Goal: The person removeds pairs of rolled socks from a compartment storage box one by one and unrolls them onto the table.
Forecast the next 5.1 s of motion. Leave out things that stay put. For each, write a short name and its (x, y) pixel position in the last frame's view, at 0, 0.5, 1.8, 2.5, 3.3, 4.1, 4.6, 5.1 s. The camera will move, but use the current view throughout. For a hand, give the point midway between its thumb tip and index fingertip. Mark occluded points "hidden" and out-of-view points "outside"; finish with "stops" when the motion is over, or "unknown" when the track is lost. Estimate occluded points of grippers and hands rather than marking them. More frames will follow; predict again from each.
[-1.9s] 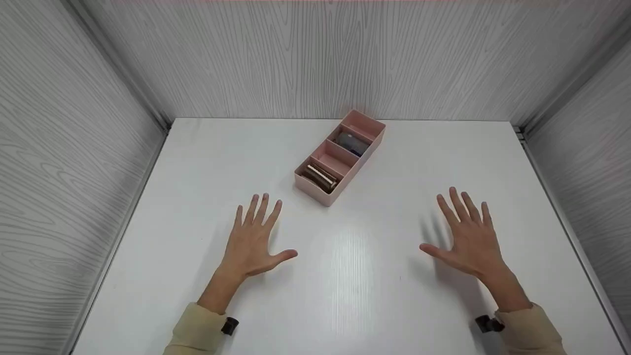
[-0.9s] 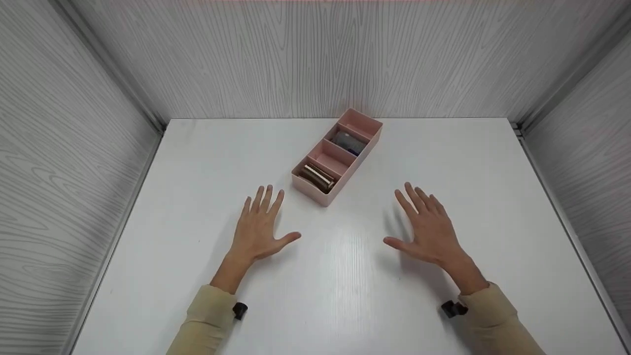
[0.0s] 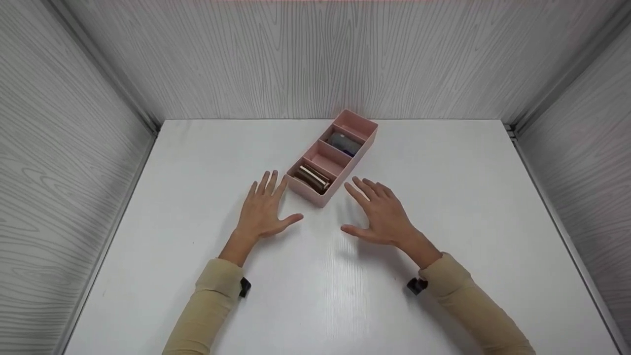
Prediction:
right hand: (339, 200) (327, 190) (311, 172) (311, 174) (312, 177) (311, 178) (312, 170) (317, 165)

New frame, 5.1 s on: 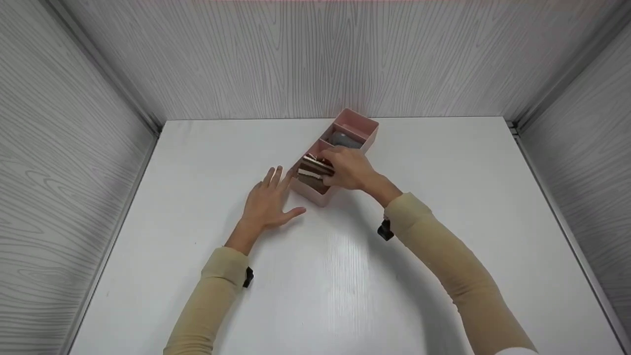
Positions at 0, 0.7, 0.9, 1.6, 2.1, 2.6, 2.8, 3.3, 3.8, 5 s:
brown striped sock: (315, 170) (330, 180) (334, 186) (345, 205) (347, 216) (349, 227) (350, 230) (350, 234) (355, 239) (357, 245)
left hand: (295, 185) (296, 185) (296, 186) (311, 197) (330, 210) (338, 219) (338, 223) (340, 228) (344, 231) (343, 239)
right hand: (318, 164) (332, 174) (337, 180) (351, 199) (353, 211) (355, 221) (356, 225) (357, 229) (356, 233) (360, 239)

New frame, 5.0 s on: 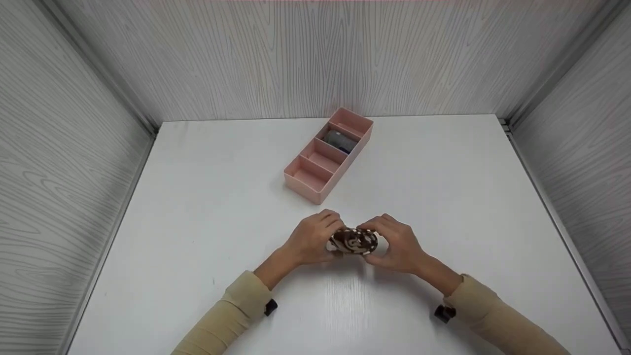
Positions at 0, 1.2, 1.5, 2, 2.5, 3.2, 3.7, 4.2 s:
brown striped sock: (353, 241) (357, 251) (358, 254) (358, 260) (358, 261) (359, 258) (359, 264) (359, 267)
left hand: (339, 236) (341, 247) (344, 247) (346, 250) (345, 247) stops
right hand: (356, 235) (364, 245) (366, 249) (366, 257) (364, 256) (362, 243) stops

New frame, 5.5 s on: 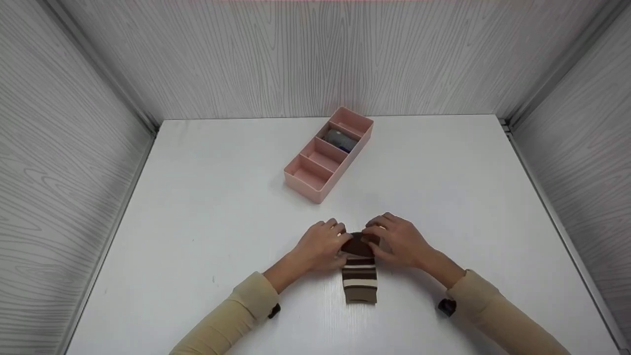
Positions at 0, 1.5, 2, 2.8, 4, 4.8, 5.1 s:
left hand: (344, 240) (341, 229) (341, 227) (340, 217) (335, 211) (334, 205) (335, 202)
right hand: (362, 233) (360, 226) (358, 218) (359, 215) (354, 206) stops

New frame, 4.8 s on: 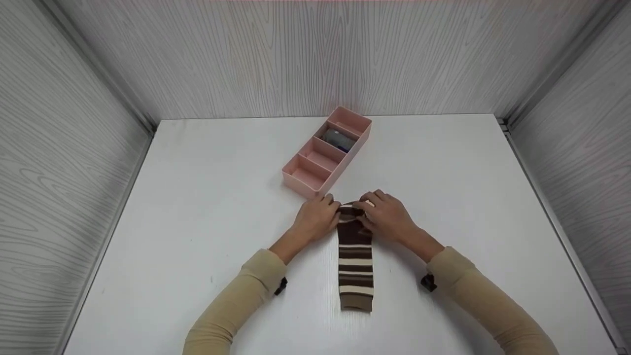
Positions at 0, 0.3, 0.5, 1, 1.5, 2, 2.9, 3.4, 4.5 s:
left hand: (333, 205) (333, 201) (333, 201) (332, 206) (334, 205) (334, 198) (332, 201) (338, 223) (350, 300)
right hand: (352, 204) (351, 204) (350, 204) (349, 202) (349, 203) (350, 201) (349, 196) (346, 189) (343, 181)

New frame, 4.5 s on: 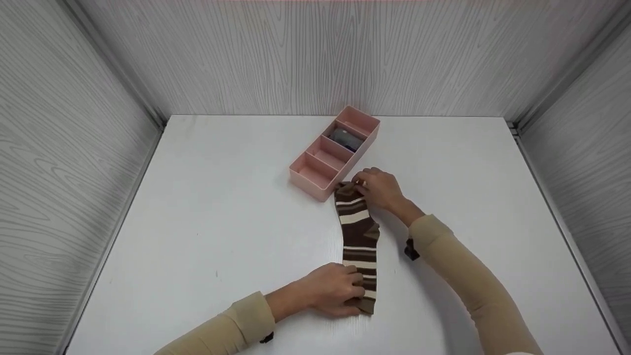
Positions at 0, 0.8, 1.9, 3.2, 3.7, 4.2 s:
brown striped sock: (360, 246) (361, 245) (390, 239) (394, 240) stops
left hand: (354, 299) (362, 300) (395, 296) (398, 296) (377, 268) (346, 207)
right hand: (350, 181) (352, 175) (375, 167) (377, 174) (376, 167) (366, 153)

